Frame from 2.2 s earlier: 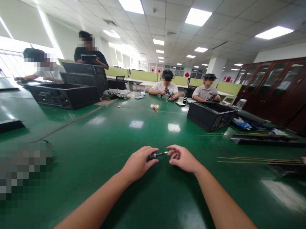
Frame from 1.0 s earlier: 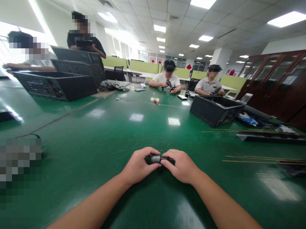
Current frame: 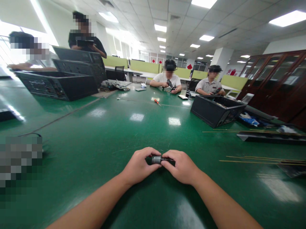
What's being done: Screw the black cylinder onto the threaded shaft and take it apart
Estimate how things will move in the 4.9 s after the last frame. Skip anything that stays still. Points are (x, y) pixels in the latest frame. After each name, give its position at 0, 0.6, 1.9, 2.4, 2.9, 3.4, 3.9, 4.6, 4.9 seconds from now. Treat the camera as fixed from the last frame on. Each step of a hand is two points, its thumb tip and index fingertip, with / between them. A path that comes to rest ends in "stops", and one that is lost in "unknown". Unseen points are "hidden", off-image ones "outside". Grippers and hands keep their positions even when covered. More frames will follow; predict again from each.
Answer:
left hand: (160, 164)/(161, 158) (159, 165)/(161, 158) (159, 164)/(160, 157) (158, 163)/(159, 155) (158, 163)/(159, 156) (158, 163)/(159, 155) (157, 161)/(157, 154) stops
right hand: (163, 163)/(161, 161) (163, 163)/(161, 162) (163, 162)/(162, 162) (164, 162)/(163, 162) (164, 162)/(163, 161) (165, 161)/(164, 160) (166, 161)/(165, 160) stops

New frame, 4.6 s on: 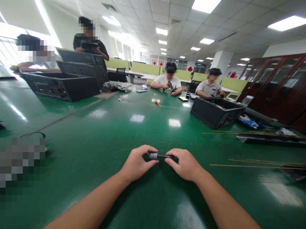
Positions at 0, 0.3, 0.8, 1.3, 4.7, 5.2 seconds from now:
right hand: (167, 159)/(165, 159) (167, 159)/(166, 158) (169, 158)/(167, 158) (170, 158)/(168, 157) (174, 149)/(169, 150) (172, 153)/(167, 152)

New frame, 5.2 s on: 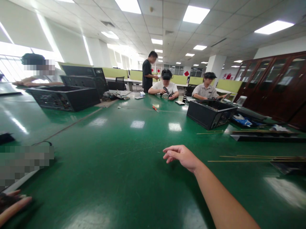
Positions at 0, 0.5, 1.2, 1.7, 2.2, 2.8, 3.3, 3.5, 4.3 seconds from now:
black and gray cylinder with threaded shaft: hidden (84, 165) (157, 158) stops
right hand: (167, 153)/(163, 152) (165, 156)/(162, 156) (164, 165)/(161, 152) (161, 164)/(160, 162) (160, 162)/(161, 166) (161, 162)/(162, 167) (161, 163)/(164, 167) stops

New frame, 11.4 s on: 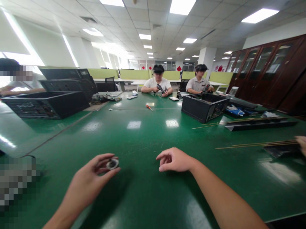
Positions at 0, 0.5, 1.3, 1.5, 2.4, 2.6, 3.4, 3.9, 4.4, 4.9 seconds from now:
black and gray cylinder with threaded shaft: (112, 164) (153, 158) (155, 159) (155, 160) (155, 159) stops
left hand: (128, 164)/(123, 155) (154, 163)/(156, 152) (157, 163)/(157, 156) (156, 163)/(157, 156) stops
right hand: (160, 173)/(156, 161) (165, 163)/(159, 149) (160, 162)/(159, 160) stops

